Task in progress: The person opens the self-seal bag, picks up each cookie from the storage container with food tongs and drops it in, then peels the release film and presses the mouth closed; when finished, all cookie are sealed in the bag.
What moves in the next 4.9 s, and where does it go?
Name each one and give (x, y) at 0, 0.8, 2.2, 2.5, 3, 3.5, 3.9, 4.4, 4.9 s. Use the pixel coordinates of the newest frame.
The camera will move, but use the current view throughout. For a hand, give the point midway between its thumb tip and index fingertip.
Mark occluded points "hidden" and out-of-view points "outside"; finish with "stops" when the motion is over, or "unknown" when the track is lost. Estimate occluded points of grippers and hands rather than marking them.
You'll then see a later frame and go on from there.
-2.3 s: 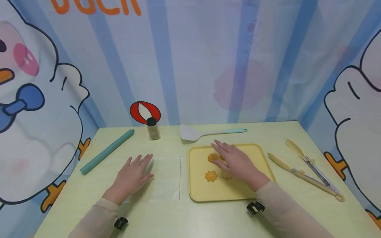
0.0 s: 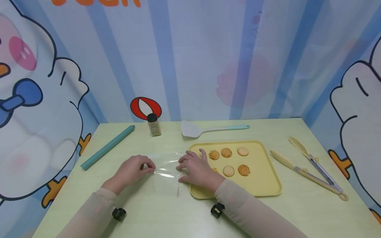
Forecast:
yellow food tongs: (311, 171) (311, 171) (311, 171) (311, 171) (311, 171) (311, 171) (315, 167) (312, 166) (306, 161)
left hand: (157, 166) (153, 157) (155, 165) stops
right hand: (179, 170) (179, 171) (216, 159) (242, 156) (286, 157) (303, 160) (302, 165) (301, 163) (293, 158)

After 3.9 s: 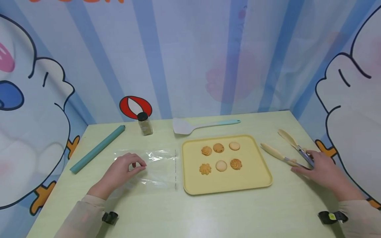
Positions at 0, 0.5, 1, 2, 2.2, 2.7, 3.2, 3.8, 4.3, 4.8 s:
yellow food tongs: (299, 158) (297, 157) (289, 152) (247, 167) (239, 169) (234, 168) (226, 165) (199, 164) (183, 164) (176, 165)
flower-shaped cookie: (205, 169) (205, 169) (205, 169) (205, 169) (205, 169) (205, 167) (196, 163) (171, 166) (155, 167) (148, 170)
right hand: (291, 157) (290, 154) (282, 150) (243, 162) (237, 164) (233, 164) (225, 160) (199, 160) (184, 160) (177, 161)

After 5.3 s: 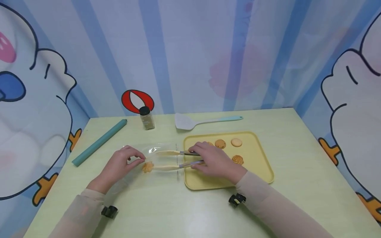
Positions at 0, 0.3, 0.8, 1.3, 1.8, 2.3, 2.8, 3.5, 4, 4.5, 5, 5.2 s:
yellow food tongs: (188, 160) (207, 157) (235, 159) (248, 161) (252, 160) (249, 158) (225, 154) (200, 157) (184, 158) (178, 160) (193, 157) (205, 155)
pale round cookie: (223, 161) (223, 161) (223, 161) (223, 161) (223, 161) (219, 158) (195, 153) (172, 159) (156, 161) (151, 162) stops
right hand: (189, 156) (207, 154) (234, 157) (246, 158) (250, 157) (247, 155) (225, 151) (201, 153) (186, 155) (181, 156) (194, 153) (206, 152)

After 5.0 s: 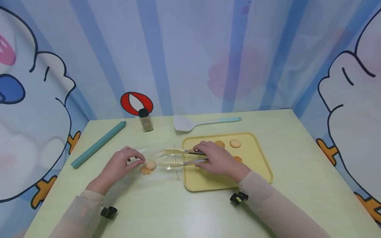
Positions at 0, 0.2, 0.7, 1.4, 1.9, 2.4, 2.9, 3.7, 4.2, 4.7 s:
yellow food tongs: (192, 158) (204, 157) (233, 157) (258, 161) (267, 165) (269, 166) (267, 166) (236, 161) (211, 158) (196, 158)
dark ridged cookie: (238, 159) (238, 159) (238, 159) (238, 159) (238, 159) (238, 159) (234, 161) (204, 161) (181, 158) (167, 161)
right hand: (193, 154) (205, 154) (232, 155) (255, 158) (263, 162) (265, 163) (263, 163) (235, 158) (212, 155) (196, 155)

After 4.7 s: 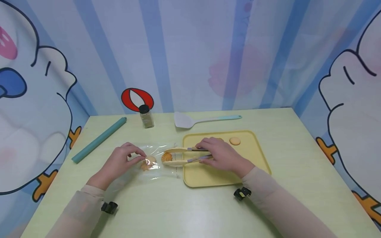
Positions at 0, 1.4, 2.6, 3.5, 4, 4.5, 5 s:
yellow food tongs: (195, 155) (201, 154) (230, 147) (224, 149) (208, 153) (193, 155) (181, 156)
dark ridged cookie: (167, 157) (152, 162) stops
golden swirl cookie: (207, 145) (207, 145) (207, 145) (201, 148) (183, 153) (170, 158) (157, 158)
right hand: (196, 152) (202, 151) (229, 144) (223, 147) (208, 150) (194, 152) (183, 152)

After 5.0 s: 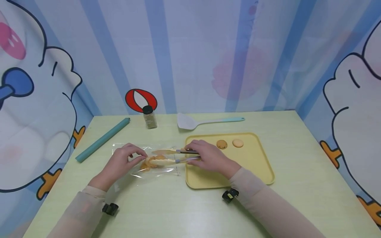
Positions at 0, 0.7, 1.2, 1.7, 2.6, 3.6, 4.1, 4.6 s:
yellow food tongs: (183, 157) (188, 157) (214, 152) (237, 152) (248, 150) (238, 154) (217, 156) (201, 157)
chocolate chip cookie: (221, 144) (221, 144) (221, 144) (221, 144) (222, 144) (210, 151) (189, 156) (174, 160)
right hand: (186, 153) (190, 154) (215, 151) (237, 151) (248, 147) (237, 151) (217, 154) (201, 155)

